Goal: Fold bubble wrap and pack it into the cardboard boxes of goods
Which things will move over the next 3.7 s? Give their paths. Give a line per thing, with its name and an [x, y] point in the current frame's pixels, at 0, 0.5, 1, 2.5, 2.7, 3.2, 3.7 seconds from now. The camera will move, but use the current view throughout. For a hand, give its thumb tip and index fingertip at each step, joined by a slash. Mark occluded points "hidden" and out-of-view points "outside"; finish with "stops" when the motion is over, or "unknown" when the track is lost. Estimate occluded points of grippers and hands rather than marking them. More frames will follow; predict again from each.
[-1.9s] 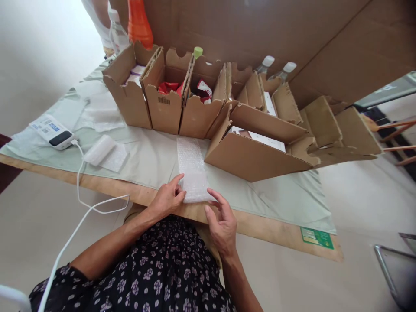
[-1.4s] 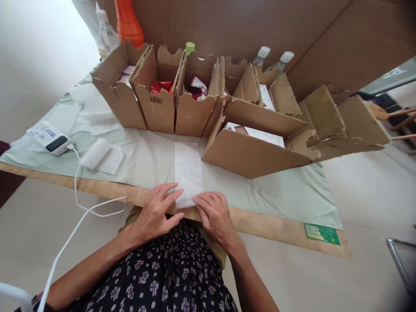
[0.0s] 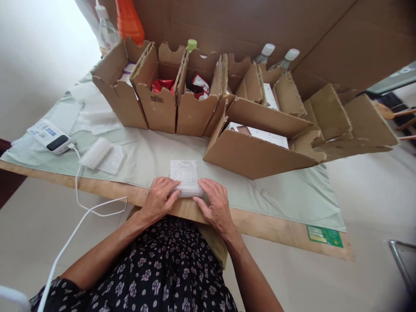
bubble wrap strip: [185, 180] [185, 185] [190, 182] outside [344, 148] [319, 158] [377, 112]
white carton with brown squares: [259, 135] [259, 135] [259, 135] [259, 135] [270, 141] [272, 144] [277, 138]
left hand: [178, 189]/[181, 185] [174, 191]/[178, 186] [180, 193]/[179, 180] [260, 137]/[261, 127] [265, 128]/[250, 131] [253, 129]/[245, 132] [245, 126]/[245, 126]
right hand: [195, 196]/[193, 183] [192, 195]/[191, 182] [192, 190]/[190, 183] outside [343, 149]/[357, 147] [310, 160]/[315, 154] [341, 121]/[348, 107]

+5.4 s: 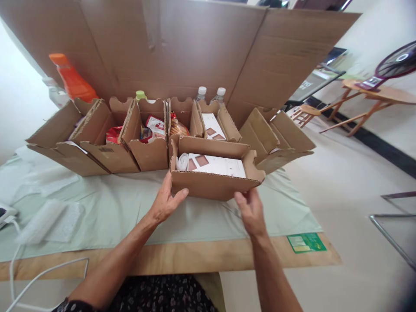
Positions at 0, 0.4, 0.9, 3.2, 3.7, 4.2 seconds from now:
bubble wrap strip: [183, 162] [150, 195] [137, 186] [266, 193] hidden hidden
cardboard box with white carton: [214, 172] [190, 195] [195, 185] [257, 175] [246, 144] [244, 139]
white carton with brown squares: [216, 166] [195, 196] [192, 190] [260, 168] [249, 137] [244, 134]
left hand: [186, 188]/[176, 163] [161, 227]/[151, 195] [153, 231]/[139, 189] [265, 259]/[277, 220] [256, 200]/[259, 175] [190, 231]/[201, 220]
right hand: [240, 189]/[243, 178] [216, 219]/[227, 196] [221, 220]/[239, 192] [297, 177]/[275, 174] [296, 182]/[273, 176] [245, 173]/[240, 171]

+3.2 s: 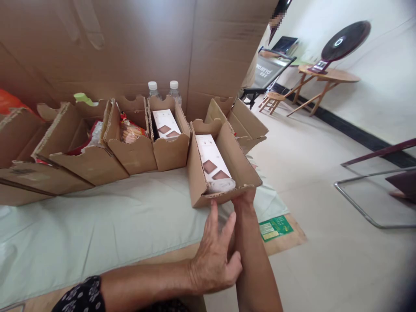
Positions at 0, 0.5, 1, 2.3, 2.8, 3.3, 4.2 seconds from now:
cardboard box with white carton: [219, 166] [207, 136] [204, 130] stops
cardboard box with white carton: [169, 133] [169, 133] [169, 133] [216, 261] [130, 187] [126, 177] [123, 174]
white carton with brown squares: [212, 159] [202, 128] [194, 126] stops
left hand: [230, 255]/[233, 212] [221, 193]/[220, 166] [153, 242]/[164, 227] [153, 255]/[148, 214] [103, 214]/[101, 198] [113, 209]/[98, 191] [113, 209]/[94, 187]
right hand: [252, 163]/[235, 162] [254, 167]/[236, 164] [201, 167]/[199, 165] unknown

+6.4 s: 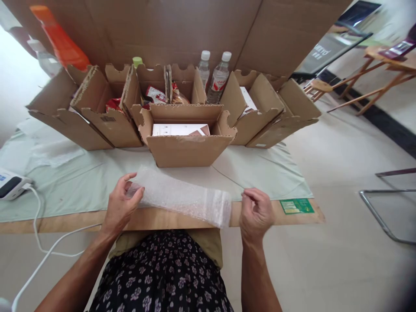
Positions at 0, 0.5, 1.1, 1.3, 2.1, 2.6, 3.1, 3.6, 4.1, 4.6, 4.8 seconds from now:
bubble wrap strip: [182, 197] [180, 196] [175, 188] [175, 188] [175, 188] [173, 189] [150, 200] [127, 183] [134, 181] [132, 182] [130, 187]
left hand: [144, 188]/[137, 177] [132, 189]/[130, 191] [149, 189]/[140, 169] [173, 195]/[173, 179] [156, 200]/[159, 185] [133, 195]/[134, 194] [130, 157]/[120, 142] [119, 196]/[133, 184] [136, 197]/[132, 180] [136, 206]/[128, 186] [133, 214]/[138, 205]
right hand: [246, 194]/[244, 192] [219, 203]/[223, 201] [209, 186]/[211, 172] [173, 191]/[171, 179] [199, 189]/[199, 178] [216, 181]/[217, 183] [172, 229]/[174, 205] [150, 188]/[148, 182] [157, 205]/[148, 198] [155, 206]/[148, 204] [150, 204]/[144, 200]

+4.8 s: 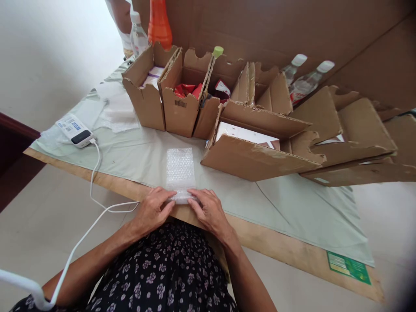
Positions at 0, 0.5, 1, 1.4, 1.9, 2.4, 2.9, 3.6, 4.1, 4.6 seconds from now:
bubble wrap strip: [180, 176] [178, 173] [183, 178] [183, 179] [185, 185] [200, 201] [350, 147] [290, 158] [292, 155] [397, 169]
cardboard box with white carton: [259, 146] [259, 146] [259, 146] [259, 146] [259, 146] [259, 146] [259, 146] [259, 146] [255, 148] [320, 132]
left hand: [172, 201]/[178, 195] [170, 191]/[174, 183] [173, 185]/[175, 179] [174, 184]/[177, 179] [180, 193]/[178, 182] [200, 203]/[196, 194] [231, 163]/[243, 133] [230, 159]/[248, 135] [222, 165]/[210, 136] [242, 181]/[225, 125]
right hand: [189, 198]/[184, 191] [188, 200]/[182, 195] [189, 198]/[186, 188] [190, 194]/[188, 181] [190, 190]/[187, 182] [210, 211]/[207, 198] [372, 162]/[368, 151] [284, 151]/[289, 157] [283, 180]/[288, 168] [342, 207]/[357, 186]

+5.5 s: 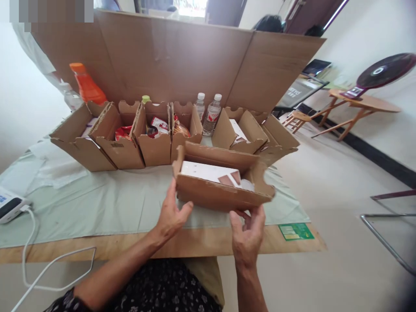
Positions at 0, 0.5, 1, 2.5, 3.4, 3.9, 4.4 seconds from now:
bubble wrap strip: [246, 185] [240, 201] [225, 184] hidden hidden hidden hidden
cardboard box with white carton: [221, 179] [237, 178] [228, 164] [215, 136] [213, 131] stops
cardboard box with snack bag: [186, 126] [186, 126] [186, 126] [186, 126] [190, 158] [228, 196] [208, 176]
left hand: [191, 200]/[178, 175] [214, 192]/[205, 172] [221, 205]/[209, 169] [210, 175]/[200, 154] [158, 206]/[164, 198] [184, 212]/[178, 183] [171, 208]/[167, 193]
right hand: [233, 208]/[256, 195] [246, 225]/[266, 213] [230, 194]/[238, 188] [211, 173]/[217, 158] [205, 187]/[200, 185] [237, 232]/[244, 217] [219, 198]/[221, 192]

